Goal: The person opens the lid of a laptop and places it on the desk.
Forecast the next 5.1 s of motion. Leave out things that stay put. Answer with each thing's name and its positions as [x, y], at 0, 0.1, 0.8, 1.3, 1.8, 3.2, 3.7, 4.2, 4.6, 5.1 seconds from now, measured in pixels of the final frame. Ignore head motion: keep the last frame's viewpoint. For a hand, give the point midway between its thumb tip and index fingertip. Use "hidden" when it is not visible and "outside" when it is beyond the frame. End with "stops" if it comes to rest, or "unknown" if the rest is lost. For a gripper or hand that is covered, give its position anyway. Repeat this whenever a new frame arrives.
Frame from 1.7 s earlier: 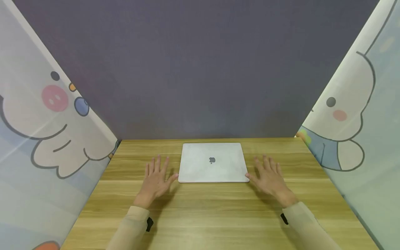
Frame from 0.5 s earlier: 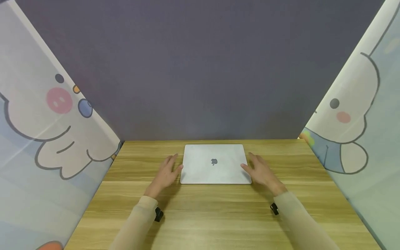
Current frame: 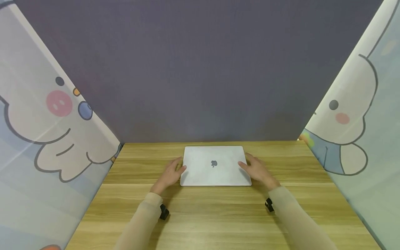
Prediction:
silver laptop: [215, 166] [215, 166] [215, 166] [215, 166] [215, 166] [217, 172] [217, 177] [217, 183] [217, 189] [217, 195]
left hand: [181, 164] [182, 164] [186, 163] [188, 164] [185, 164] [183, 170] [182, 176] [180, 182] [179, 188] [180, 195]
right hand: [243, 159] [243, 159] [241, 161] [240, 161] [245, 162] [250, 170] [252, 175] [252, 179] [252, 186] [253, 192]

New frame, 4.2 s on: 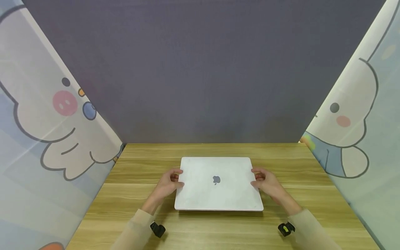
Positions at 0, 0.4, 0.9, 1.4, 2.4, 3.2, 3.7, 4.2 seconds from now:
silver laptop: [217, 183] [217, 190] [218, 196] stops
left hand: [181, 182] [180, 188] [181, 195] [183, 197] [182, 198] [183, 199] [183, 201] [184, 205]
right hand: [253, 180] [253, 187] [253, 193] [253, 196] [252, 196] [251, 196] [249, 199] [236, 207]

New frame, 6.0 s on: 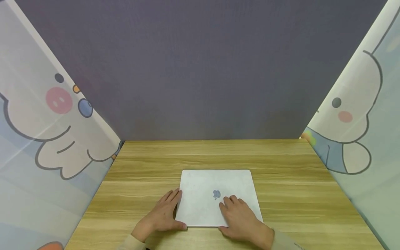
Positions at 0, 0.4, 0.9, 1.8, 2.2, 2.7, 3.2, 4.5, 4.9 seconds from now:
right hand: [221, 223] [222, 224] [223, 224] [224, 224] [225, 223] [226, 220] [227, 215] [232, 193] [237, 186]

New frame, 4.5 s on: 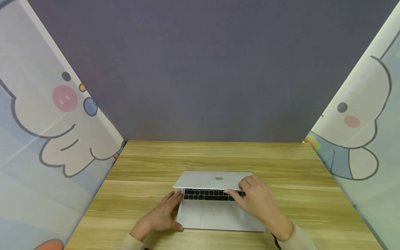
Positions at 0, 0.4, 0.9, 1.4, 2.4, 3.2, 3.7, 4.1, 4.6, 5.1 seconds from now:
silver laptop: [219, 199] [220, 200] [221, 200] [221, 197] [221, 192] [221, 189] [221, 189] [221, 187] stops
right hand: [235, 195] [240, 188] [249, 178] [252, 171] [256, 160] [255, 153] [254, 150] [253, 146] [252, 142] [251, 139]

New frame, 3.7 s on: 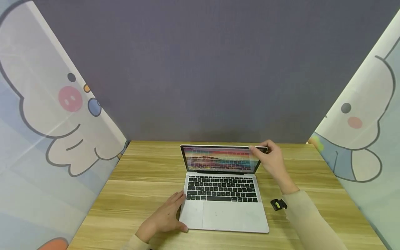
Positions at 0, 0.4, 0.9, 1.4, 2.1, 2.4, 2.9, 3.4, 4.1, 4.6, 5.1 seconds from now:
right hand: [257, 150] [255, 147] [254, 142] [254, 140] [253, 137] [252, 136] [251, 135] [251, 134] [250, 132] [250, 132] [255, 131]

